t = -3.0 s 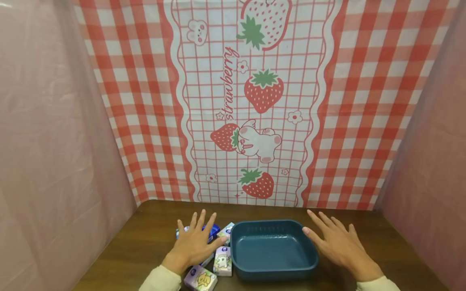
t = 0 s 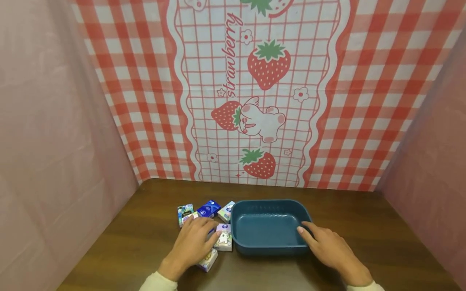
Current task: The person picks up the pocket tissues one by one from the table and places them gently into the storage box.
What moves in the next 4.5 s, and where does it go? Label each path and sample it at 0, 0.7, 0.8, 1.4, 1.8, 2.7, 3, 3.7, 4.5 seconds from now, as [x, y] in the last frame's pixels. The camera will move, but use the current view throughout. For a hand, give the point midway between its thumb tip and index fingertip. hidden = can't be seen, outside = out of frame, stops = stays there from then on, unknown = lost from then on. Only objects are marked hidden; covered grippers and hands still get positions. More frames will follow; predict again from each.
left hand: [223, 228] [223, 230] [223, 231] [225, 236] [222, 240] [213, 249] [212, 251] [216, 253] [216, 253]

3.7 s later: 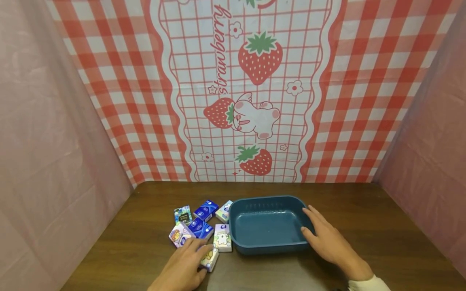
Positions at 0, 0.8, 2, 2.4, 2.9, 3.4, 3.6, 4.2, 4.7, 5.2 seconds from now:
purple tissue pack with yellow cartoon: [209, 259] [209, 258] [209, 255] [209, 255] [211, 251] [211, 247] [210, 245] [212, 239] [212, 238] [215, 235]
left hand: [215, 256] [215, 256] [218, 255] [217, 253] [222, 246] [221, 242] [220, 240] [220, 234] [220, 229] [224, 229]

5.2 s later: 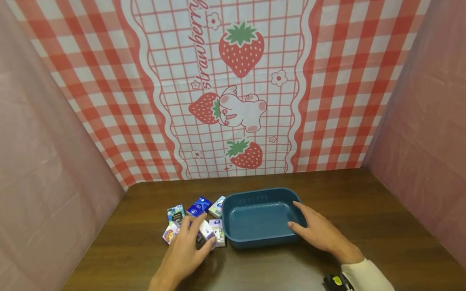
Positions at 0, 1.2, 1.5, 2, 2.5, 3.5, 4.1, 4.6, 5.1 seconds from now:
purple tissue pack with yellow cartoon: [206, 233] [218, 228] [222, 224] [231, 220] [242, 217] [263, 217] [274, 219] [281, 219] [281, 219]
left hand: [216, 226] [225, 218] [229, 215] [237, 211] [248, 209] [271, 211] [280, 215] [287, 216] [288, 216]

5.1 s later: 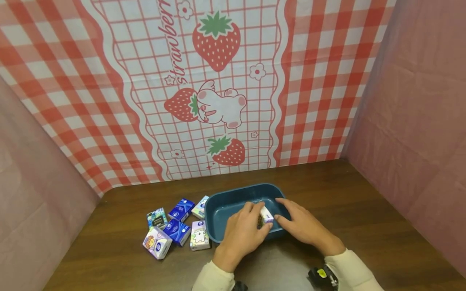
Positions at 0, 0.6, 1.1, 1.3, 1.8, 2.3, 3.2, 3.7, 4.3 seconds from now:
left hand: [272, 212] [272, 209] [272, 209] [272, 208] [268, 205] [263, 214] [254, 217] [243, 214] [226, 213]

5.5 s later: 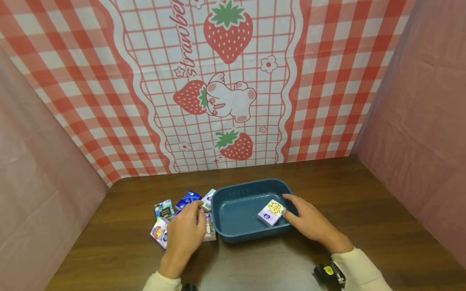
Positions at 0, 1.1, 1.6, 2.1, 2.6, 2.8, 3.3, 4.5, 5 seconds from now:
purple tissue pack with white cartoon: [209, 227] [209, 227] [209, 225] [207, 223] [206, 220] [205, 219] [203, 214] [198, 203] [205, 201]
left hand: [207, 206] [214, 221] [214, 226] [212, 219] [211, 221] [209, 221] [207, 213] [201, 203] [205, 200]

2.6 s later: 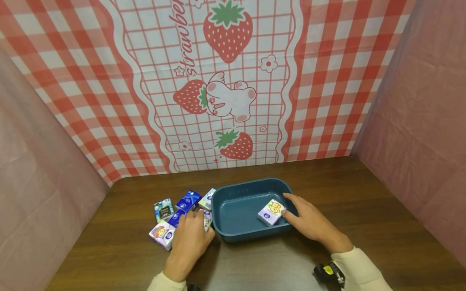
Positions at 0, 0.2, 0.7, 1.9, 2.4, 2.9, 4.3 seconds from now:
purple tissue pack with white cartoon: [205, 220] [205, 218] [203, 213] [198, 203] [204, 200] [212, 198] [234, 195]
left hand: [210, 221] [209, 220] [206, 213] [201, 202] [205, 199] [213, 195] [237, 194]

